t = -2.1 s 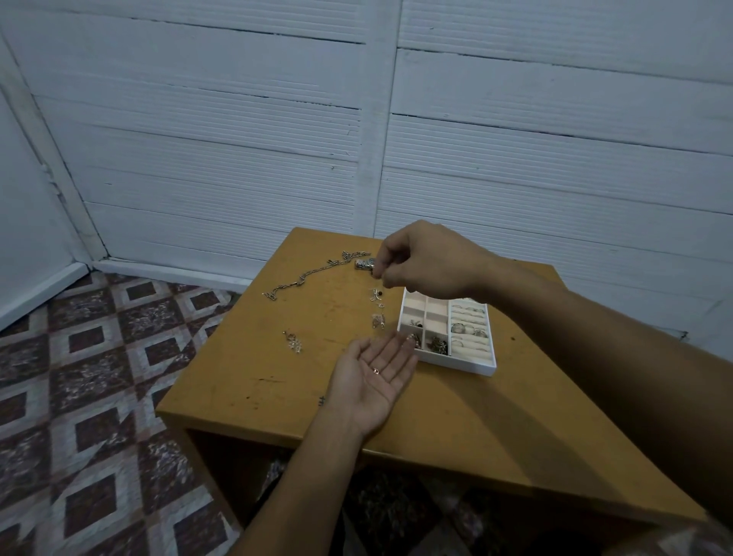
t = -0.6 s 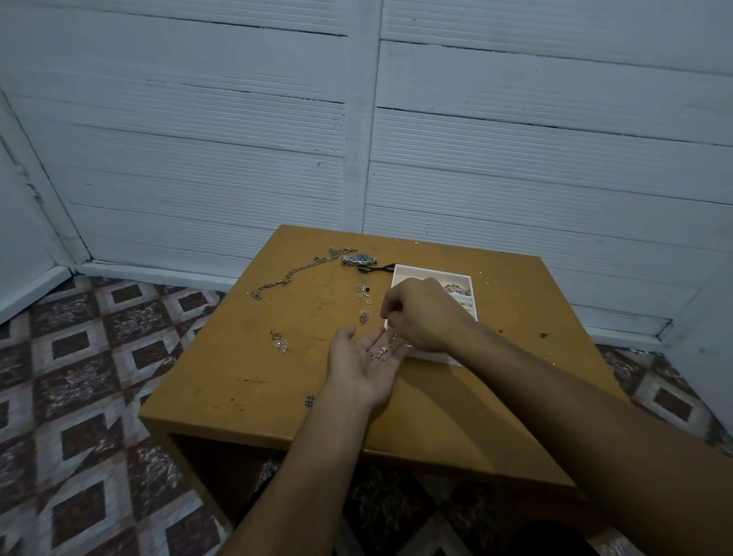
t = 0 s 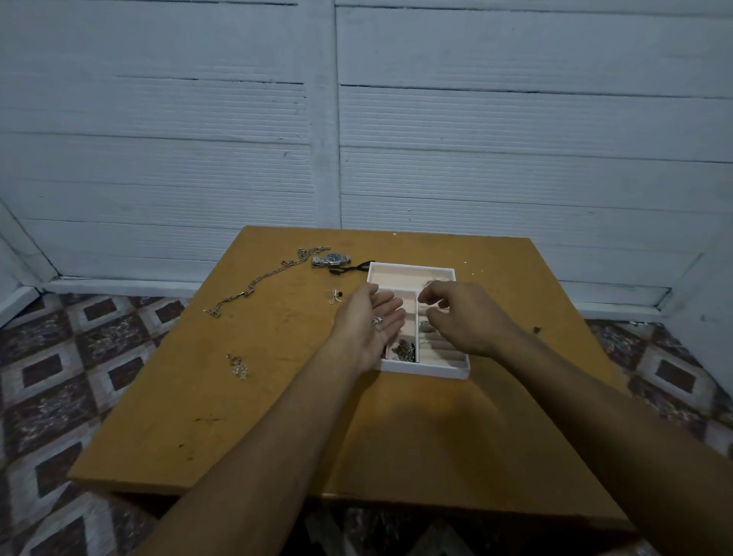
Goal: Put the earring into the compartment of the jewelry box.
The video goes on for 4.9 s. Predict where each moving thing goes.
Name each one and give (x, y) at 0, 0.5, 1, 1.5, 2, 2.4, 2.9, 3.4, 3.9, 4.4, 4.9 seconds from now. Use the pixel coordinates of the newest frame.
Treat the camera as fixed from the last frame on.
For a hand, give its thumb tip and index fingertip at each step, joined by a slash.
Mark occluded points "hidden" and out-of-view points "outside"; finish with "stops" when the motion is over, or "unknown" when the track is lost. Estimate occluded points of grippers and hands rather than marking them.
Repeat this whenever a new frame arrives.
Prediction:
small silver earrings: (377, 320) (386, 323) (394, 325) (403, 328) stops
sparkly dangling earring: (237, 366) (237, 366) (237, 366) (237, 366) (237, 366) (237, 366) (240, 369) (258, 377) (334, 370) (379, 378) (384, 368)
left hand: (378, 289)/(397, 298) (395, 276)/(413, 289) (398, 272)/(424, 291) (368, 294)/(387, 303) (236, 325)/(262, 329) (177, 356)/(204, 352) (166, 355)/(194, 353) (201, 355)/(226, 354) (278, 332)/(304, 333) (344, 341)/(387, 350) (363, 345)/(388, 350)
right hand: (426, 307)/(417, 297) (439, 305)/(427, 299) (443, 309)/(429, 302) (414, 323)/(404, 307) (299, 363)/(290, 348) (227, 369)/(249, 357) (244, 373)/(251, 357) (265, 366)/(262, 363) (332, 351)/(327, 351) (382, 350)/(370, 354) (408, 329)/(404, 326)

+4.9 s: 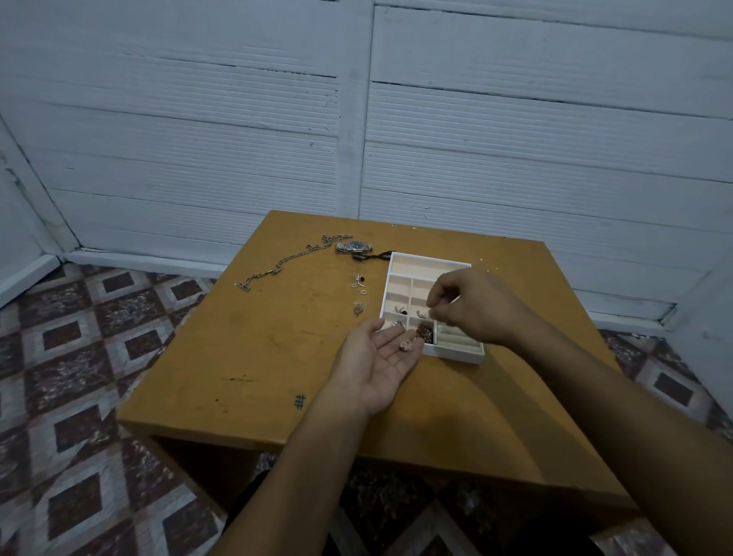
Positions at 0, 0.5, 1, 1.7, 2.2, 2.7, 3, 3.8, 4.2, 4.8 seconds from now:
sparkly dangling earring: (405, 346) (392, 308) (396, 307) stops
small silver drop earring: (357, 308) (357, 308) (357, 308) (357, 308) (357, 308) (354, 312) (357, 313) (368, 318) (375, 321) (377, 328)
left hand: (388, 323)/(410, 331) (385, 280)/(398, 291) (394, 270)/(400, 283) (352, 259)/(365, 264) (321, 268)/(326, 269) (328, 287)/(333, 279) (331, 289)/(336, 282) (347, 295)/(368, 298) (358, 303)/(381, 307) (369, 312)/(392, 316)
right hand: (432, 311)/(430, 308) (453, 296)/(448, 289) (450, 292)/(445, 288) (418, 287)/(411, 283) (366, 295)/(360, 292) (355, 301)/(356, 301) (355, 298)/(358, 297) (373, 306)/(368, 306) (375, 311)/(361, 314) (383, 325)/(379, 322)

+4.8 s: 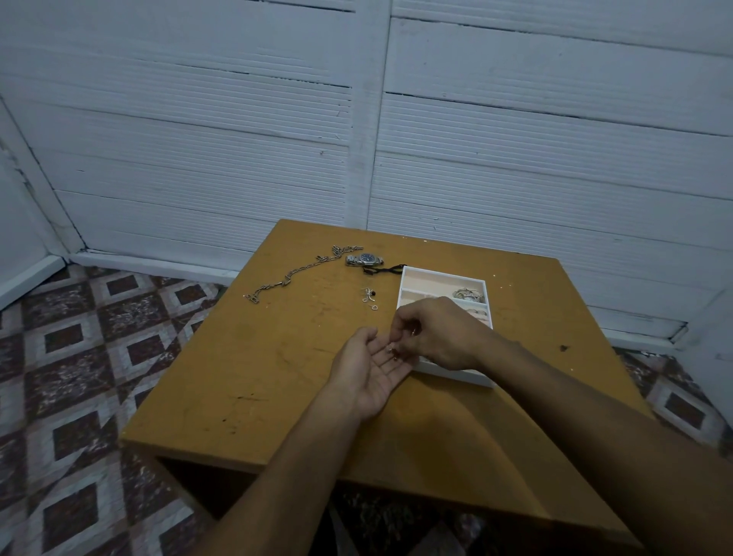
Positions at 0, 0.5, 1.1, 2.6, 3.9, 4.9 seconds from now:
small silver drop earring: (391, 349) (379, 336) (407, 317) hidden hidden hidden
left hand: (382, 331)/(405, 335) (375, 308)/(393, 318) (406, 284)/(416, 295) (381, 282)/(392, 288) (355, 294)/(370, 299) (338, 322)/(338, 318)
right hand: (397, 345)/(394, 342) (436, 315)/(432, 310) (447, 325)/(445, 313) (418, 331)/(416, 334) (411, 310)/(413, 312) (374, 300)/(370, 291)

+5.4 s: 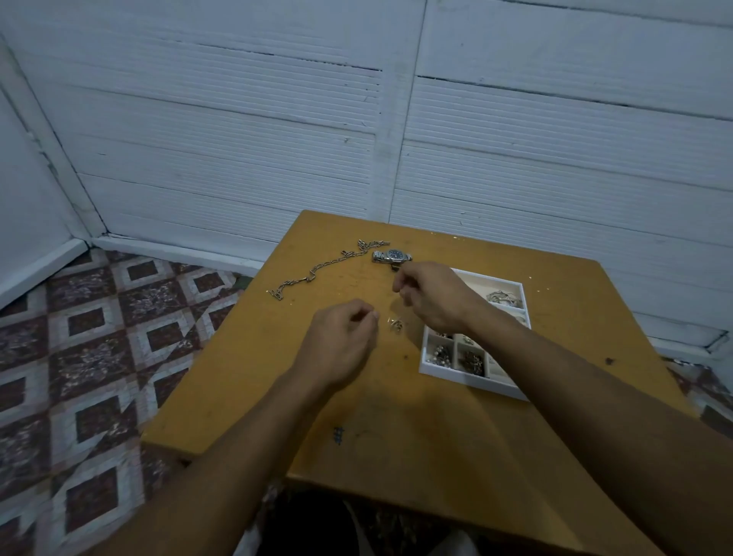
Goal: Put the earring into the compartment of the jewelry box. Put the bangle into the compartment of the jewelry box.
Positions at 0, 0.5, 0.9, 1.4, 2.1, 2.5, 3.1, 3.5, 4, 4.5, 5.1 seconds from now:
earring with black stone: (395, 322) (436, 369) (470, 387) (458, 378) (466, 332) (476, 339) stops
left hand: (374, 309)/(380, 312) (403, 315)/(435, 325) (442, 348)/(475, 356) (440, 345)/(466, 354) (462, 295)/(480, 307) (470, 292)/(484, 303) (447, 281)/(454, 288) (369, 275)/(375, 278) (289, 281)/(284, 280) (283, 290)/(268, 302) (263, 303)/(268, 313)
right hand: (405, 286)/(394, 291) (444, 319)/(432, 321) (477, 345)/(458, 343) (507, 329)/(490, 330) (518, 331)/(508, 324) (515, 329)/(501, 325) (514, 319)/(502, 306) (446, 298)/(437, 295) (375, 292)/(369, 287) (346, 290)/(340, 288) (358, 295)/(351, 288)

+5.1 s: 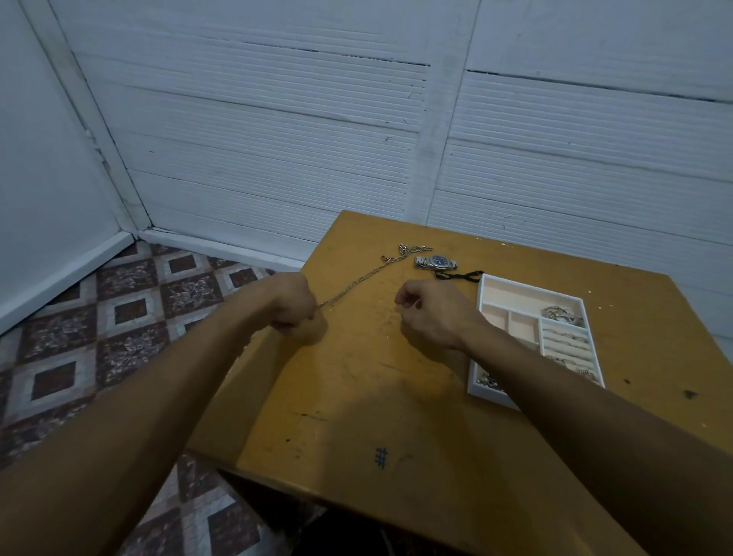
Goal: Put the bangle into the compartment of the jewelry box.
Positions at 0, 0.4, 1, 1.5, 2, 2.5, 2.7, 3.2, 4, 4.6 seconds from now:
long metal link chain: (364, 277) (371, 307) (360, 297) (393, 309) (419, 272) (447, 274) (452, 293) (477, 366) (477, 371) (454, 366)
left hand: (304, 309)/(309, 319) (330, 284)/(341, 309) (315, 206)/(310, 201) (342, 192)/(352, 215) (343, 324)/(357, 354) (304, 317)/(316, 334) (293, 304)/(308, 316) (291, 284)/(308, 273) (500, 346)/(534, 376) (474, 296)/(476, 341)
right hand: (403, 305)/(395, 296) (360, 334)/(365, 278) (376, 322)/(376, 337) (421, 293)/(403, 307) (454, 244)/(436, 266) (524, 287)/(522, 299) (551, 329)/(535, 332) (633, 450)/(556, 425) (506, 315)/(497, 327) (520, 329)/(524, 336)

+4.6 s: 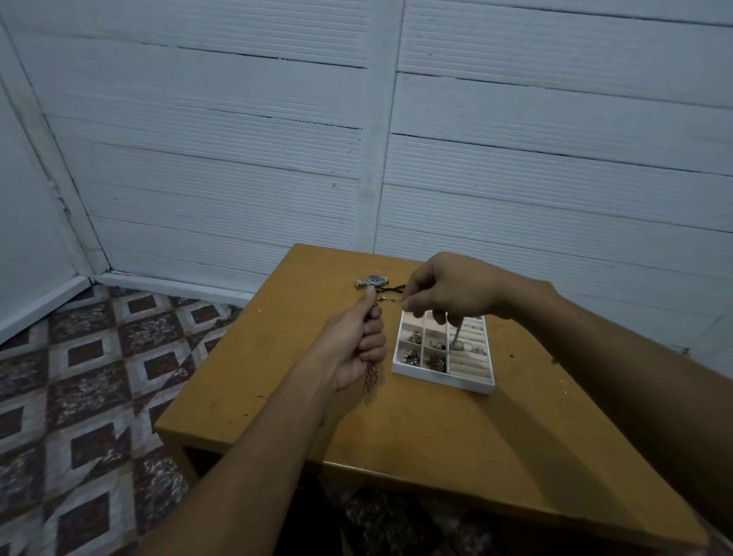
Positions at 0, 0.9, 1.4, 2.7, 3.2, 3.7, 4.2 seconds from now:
long metal link chain: (372, 344) (366, 313) (362, 313) (430, 312) (443, 285) (441, 298) (436, 302)
left hand: (375, 286)/(376, 315) (332, 262)/(346, 271) (328, 268)/(342, 275) (417, 333)/(425, 327) (424, 293)/(428, 290) (427, 293)/(432, 291) (420, 294)/(426, 287)
right hand: (401, 303)/(406, 309) (367, 350)/(362, 322) (376, 347)/(371, 337) (440, 302)/(439, 299) (461, 285)/(461, 285) (453, 301)/(453, 301) (450, 300)/(453, 302)

